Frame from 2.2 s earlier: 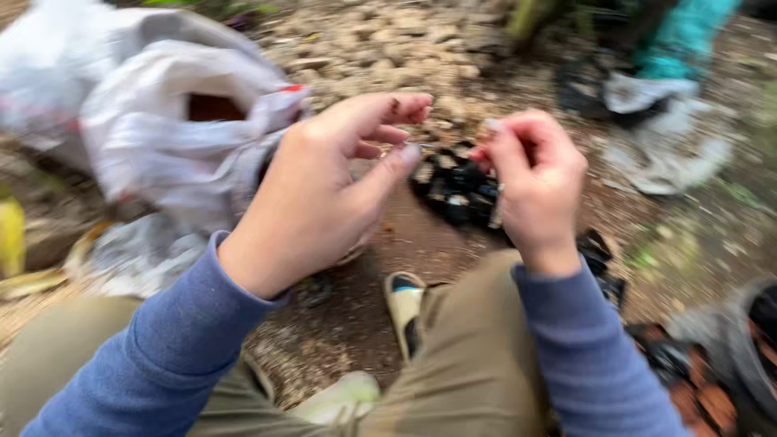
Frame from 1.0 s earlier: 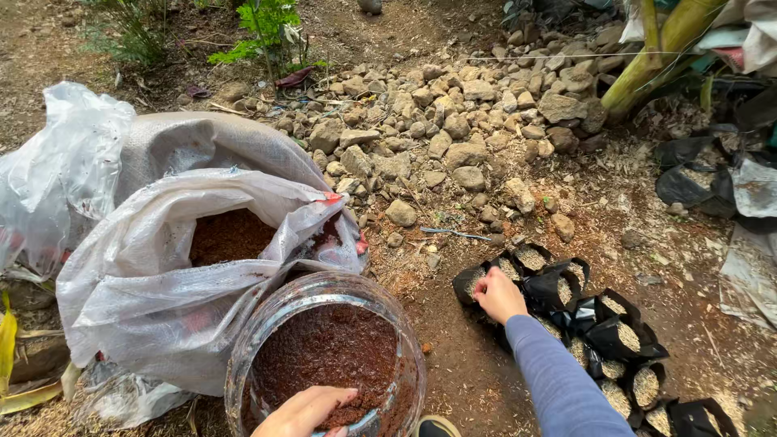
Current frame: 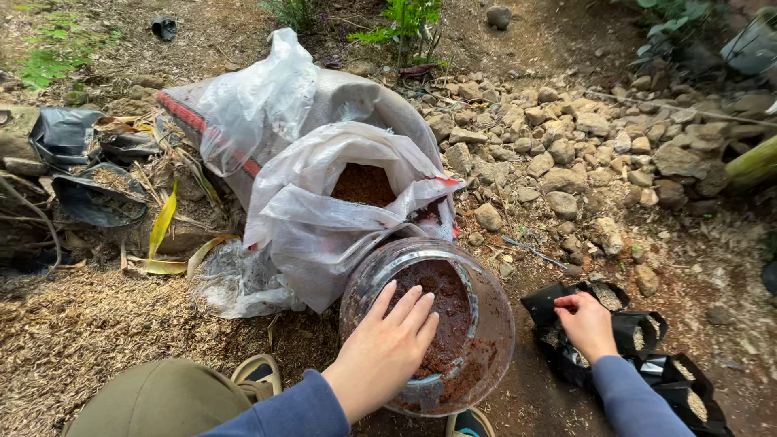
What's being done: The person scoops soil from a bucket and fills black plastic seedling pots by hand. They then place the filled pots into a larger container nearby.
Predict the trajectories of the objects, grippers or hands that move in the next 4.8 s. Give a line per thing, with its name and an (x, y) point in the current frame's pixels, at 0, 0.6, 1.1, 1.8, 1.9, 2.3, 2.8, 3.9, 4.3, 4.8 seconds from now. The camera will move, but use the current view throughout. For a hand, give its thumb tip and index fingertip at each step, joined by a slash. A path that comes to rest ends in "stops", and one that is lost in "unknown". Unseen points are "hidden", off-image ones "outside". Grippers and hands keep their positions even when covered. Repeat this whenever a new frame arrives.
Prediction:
black plastic seedling bag: (552, 311) (436, 353) (395, 375) (406, 383) (409, 385) (392, 392) (387, 401) (374, 399) (382, 402) (380, 390)
left hand: (414, 347)/(430, 311) (387, 348)/(389, 333) (388, 383)/(379, 355) (373, 377)/(392, 368) (373, 381)/(390, 373) (359, 382)/(373, 357) (351, 383)/(367, 362) (346, 380)/(363, 354) (352, 383)/(368, 355) (350, 371)/(366, 346)
right hand: (558, 308)/(558, 303) (487, 370)/(473, 359) outside (432, 380)/(451, 363) (433, 389)/(446, 363) (450, 360)/(449, 349) (427, 317)/(422, 284) (421, 317)/(421, 309) (462, 307)/(444, 287) (431, 290)/(436, 254)

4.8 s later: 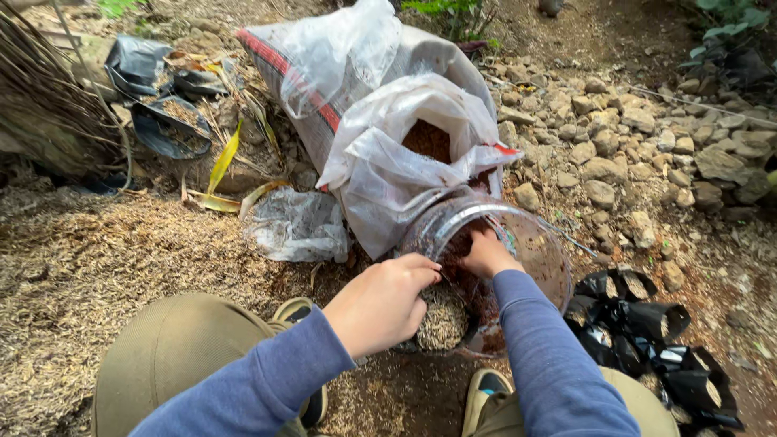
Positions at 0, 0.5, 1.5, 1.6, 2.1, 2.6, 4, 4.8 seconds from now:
black plastic seedling bag: (442, 319) (446, 316) (476, 322) (476, 322) (465, 323) stops
left hand: (417, 299)/(432, 281) (428, 295)/(441, 278) (450, 308)/(466, 284) (449, 309)/(463, 283) (448, 316)/(460, 291) (444, 319)/(453, 291) (434, 325)/(459, 286) (436, 330)/(453, 290)
right hand: (461, 263)/(470, 231) (454, 284)/(445, 282) (509, 282)/(506, 265) (527, 290)/(523, 271) (484, 327)/(470, 295) (483, 343)/(456, 328) (510, 261)/(508, 247) (520, 384)/(455, 330)

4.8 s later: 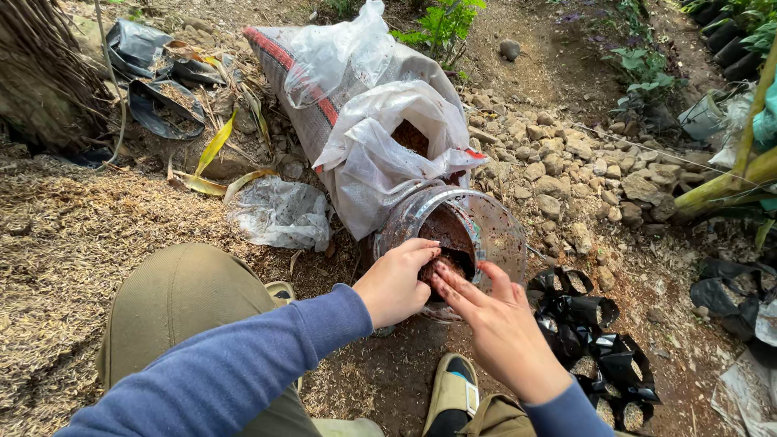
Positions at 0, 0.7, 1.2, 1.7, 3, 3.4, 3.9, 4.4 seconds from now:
left hand: (420, 281)/(435, 250) (424, 282)/(438, 248) (436, 269)/(430, 234) (424, 273)/(442, 250) (425, 261)/(439, 246) (428, 259)/(439, 247) (440, 283)/(436, 243) (440, 270)/(427, 249)
right hand: (485, 321)/(436, 278) (469, 273)/(480, 262) (449, 282)/(460, 271) (449, 250)/(453, 236) (455, 283)/(449, 260) (458, 286)/(453, 275) (449, 284)/(456, 261) (438, 291)/(449, 265)

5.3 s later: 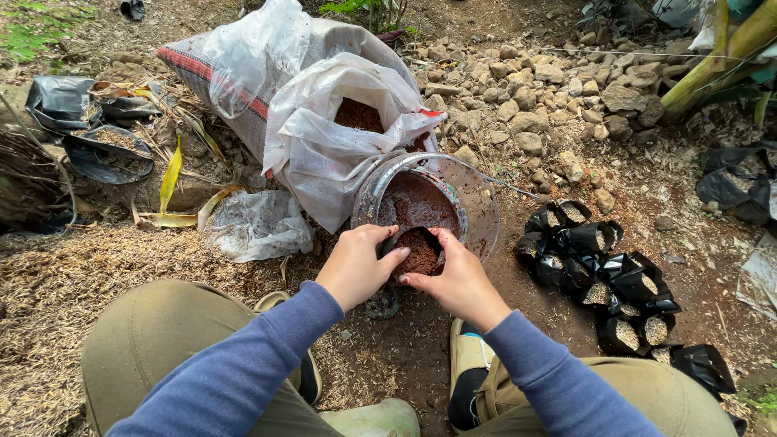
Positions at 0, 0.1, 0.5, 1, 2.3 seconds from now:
left hand: (404, 251)/(394, 228) (404, 250)/(393, 229) (399, 261)/(392, 233) (396, 259)/(389, 233) (389, 227)/(386, 224)
right hand: (403, 278)/(423, 234) (405, 279)/(428, 229) (428, 266)/(426, 240) (422, 290)/(413, 258) (422, 230)/(429, 230)

